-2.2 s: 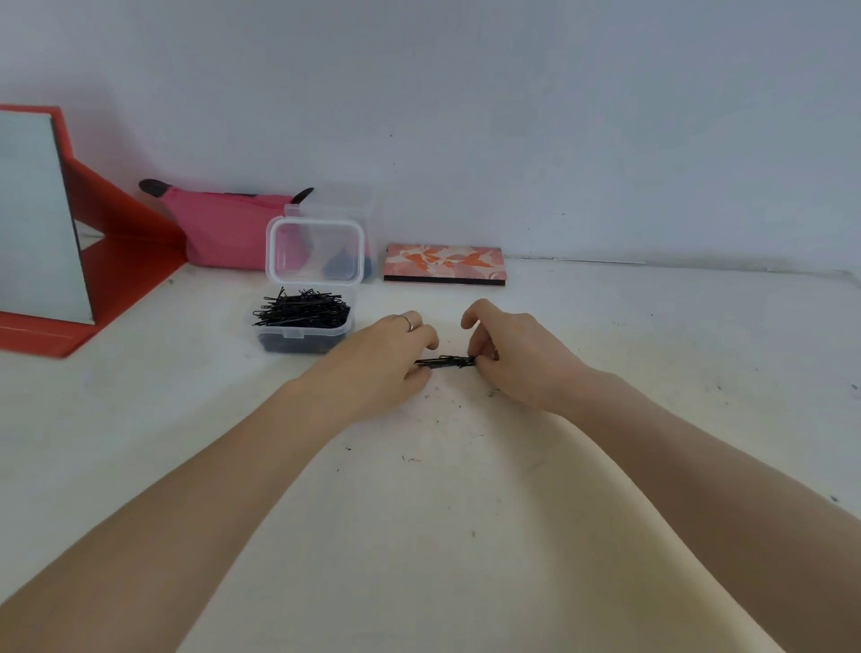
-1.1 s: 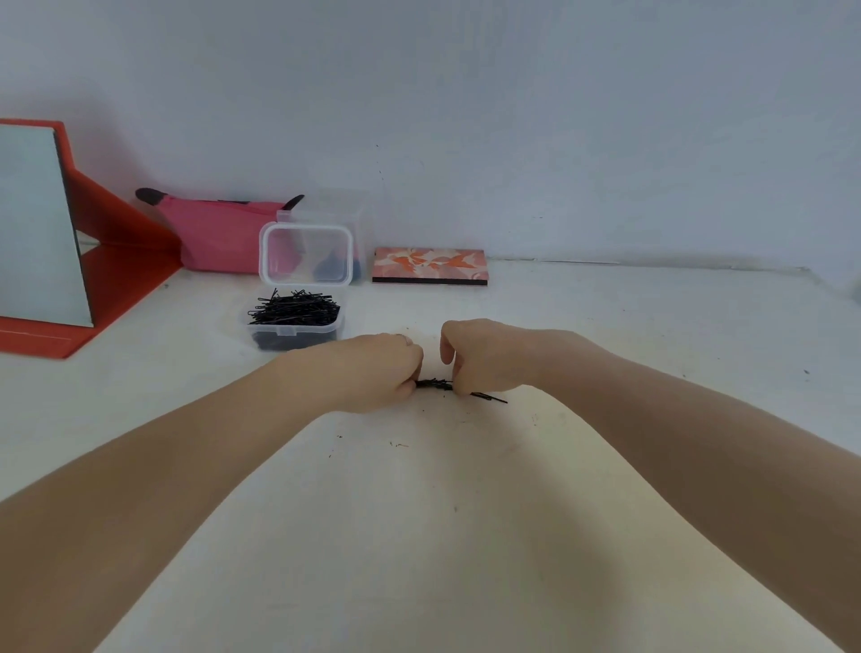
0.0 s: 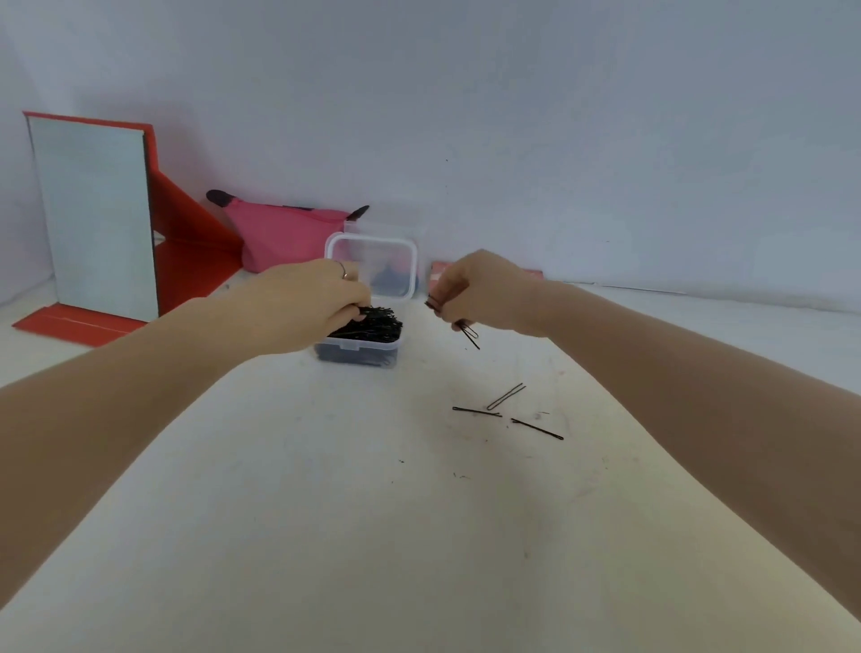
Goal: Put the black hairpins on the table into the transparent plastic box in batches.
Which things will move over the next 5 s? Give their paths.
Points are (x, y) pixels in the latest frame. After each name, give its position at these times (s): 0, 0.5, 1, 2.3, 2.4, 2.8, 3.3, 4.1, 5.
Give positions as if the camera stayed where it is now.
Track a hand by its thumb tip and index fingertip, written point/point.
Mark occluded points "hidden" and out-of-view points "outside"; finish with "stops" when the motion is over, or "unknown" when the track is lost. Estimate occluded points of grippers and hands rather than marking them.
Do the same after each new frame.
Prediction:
bunch of black hairpins: (452, 322) (384, 300) hidden hidden hidden hidden hidden hidden hidden
black bobby pin: (537, 428) (537, 428) (537, 428) (537, 428) (537, 428) (537, 428) (525, 431) (537, 423) (486, 431)
black bobby pin: (476, 411) (476, 411) (476, 411) (476, 411) (476, 411) (476, 411) (482, 414) (465, 397) (398, 333)
black U-shaped hairpin: (506, 396) (506, 396) (506, 396) (504, 414) (515, 396) (538, 414) (540, 420) (543, 429) (489, 436)
black bobby pin: hidden (353, 397) (353, 397) hidden hidden (418, 418) (477, 406) (459, 391) hidden
left hand: (361, 306)/(364, 309) (349, 322)/(356, 321) (337, 307)/(334, 289) (407, 398)/(393, 393) (409, 396)/(392, 390) (404, 410)/(390, 408) (469, 398)/(472, 395) (447, 386)/(435, 392) (384, 322)/(378, 329)
right hand: (448, 317)/(435, 312) (379, 288)/(353, 287) (390, 287)/(358, 287) (523, 413)/(509, 390) (525, 402)/(516, 396) (558, 418)/(544, 426) (546, 424)/(535, 413) (548, 426)/(530, 426) (495, 411)/(472, 406)

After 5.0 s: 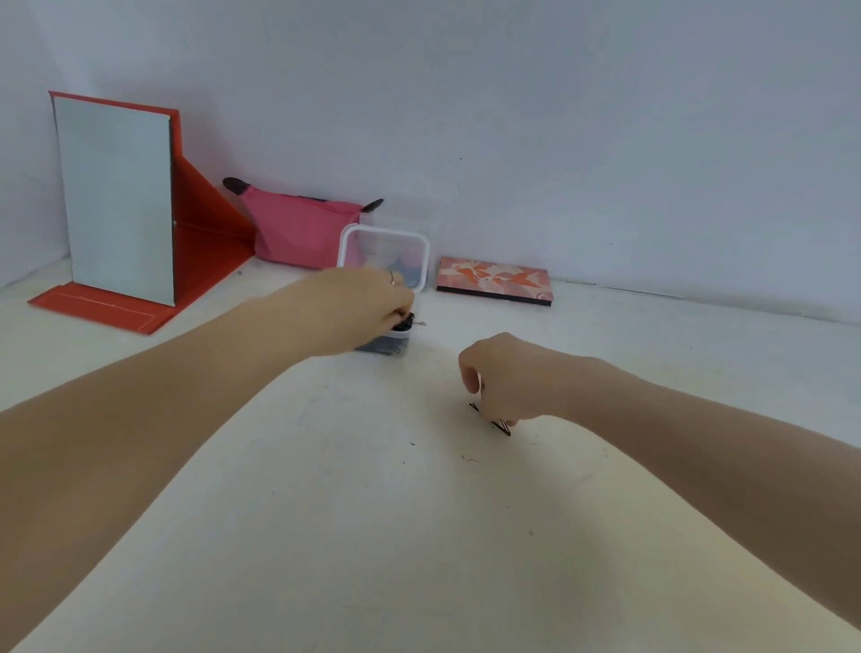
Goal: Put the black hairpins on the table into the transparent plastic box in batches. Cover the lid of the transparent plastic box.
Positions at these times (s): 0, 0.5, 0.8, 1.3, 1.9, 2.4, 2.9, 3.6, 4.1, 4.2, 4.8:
transparent plastic box with hinged lid: (382, 335) (382, 335) (382, 335) (382, 335) (376, 328) (443, 352) (463, 354) stops
black bobby pin: (491, 420) (495, 431) (473, 379) hidden hidden hidden hidden hidden hidden hidden hidden
black U-shaped hairpin: (495, 423) (501, 436) (475, 389) hidden hidden hidden hidden hidden hidden hidden hidden
left hand: (398, 310)/(391, 317) (367, 315)/(377, 309) (382, 318)/(391, 309) (322, 275)/(330, 269) (358, 281)/(340, 280) (446, 317)/(420, 292) (468, 329)/(451, 296) (403, 249)/(449, 291) (465, 353)/(460, 306) (463, 356)/(460, 305) (470, 364)/(458, 311)
right hand: (502, 399)/(480, 394) (488, 406)/(482, 398) (472, 371)/(472, 370) (382, 280)/(382, 276) (416, 293)/(405, 274) (476, 330)/(458, 317) (500, 335)/(491, 310) (548, 323)/(513, 318) (507, 338)/(500, 307) stops

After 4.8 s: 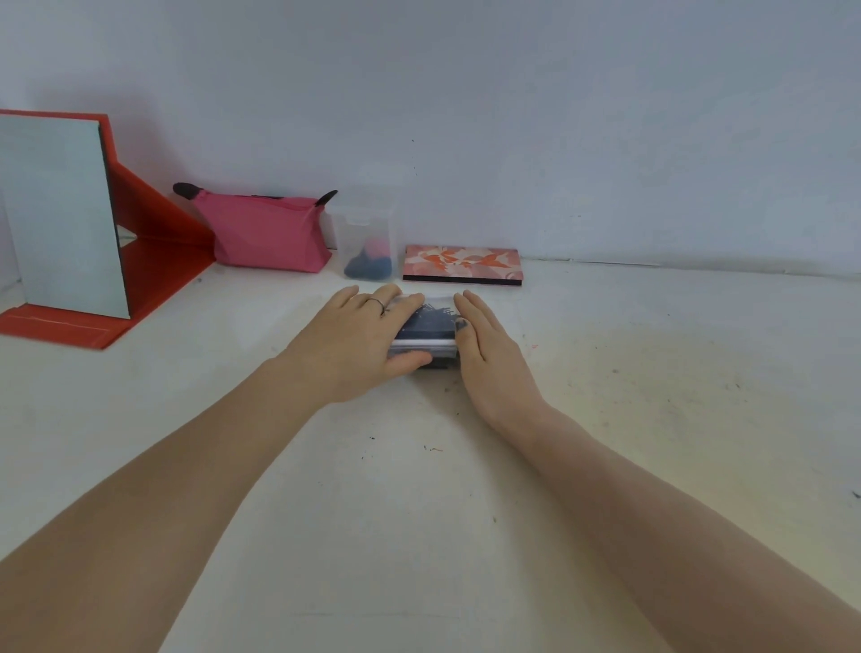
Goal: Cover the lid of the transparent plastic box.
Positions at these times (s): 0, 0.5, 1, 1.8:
transparent plastic box with hinged lid: (420, 338) (420, 338) (464, 287) (499, 280)
left hand: (428, 350)/(417, 298) (432, 353)/(416, 286) (474, 314)/(451, 242) (496, 267)/(464, 178)
right hand: (467, 322)/(459, 292) (467, 322)/(461, 292) (500, 273)/(499, 256) (586, 229)/(583, 212)

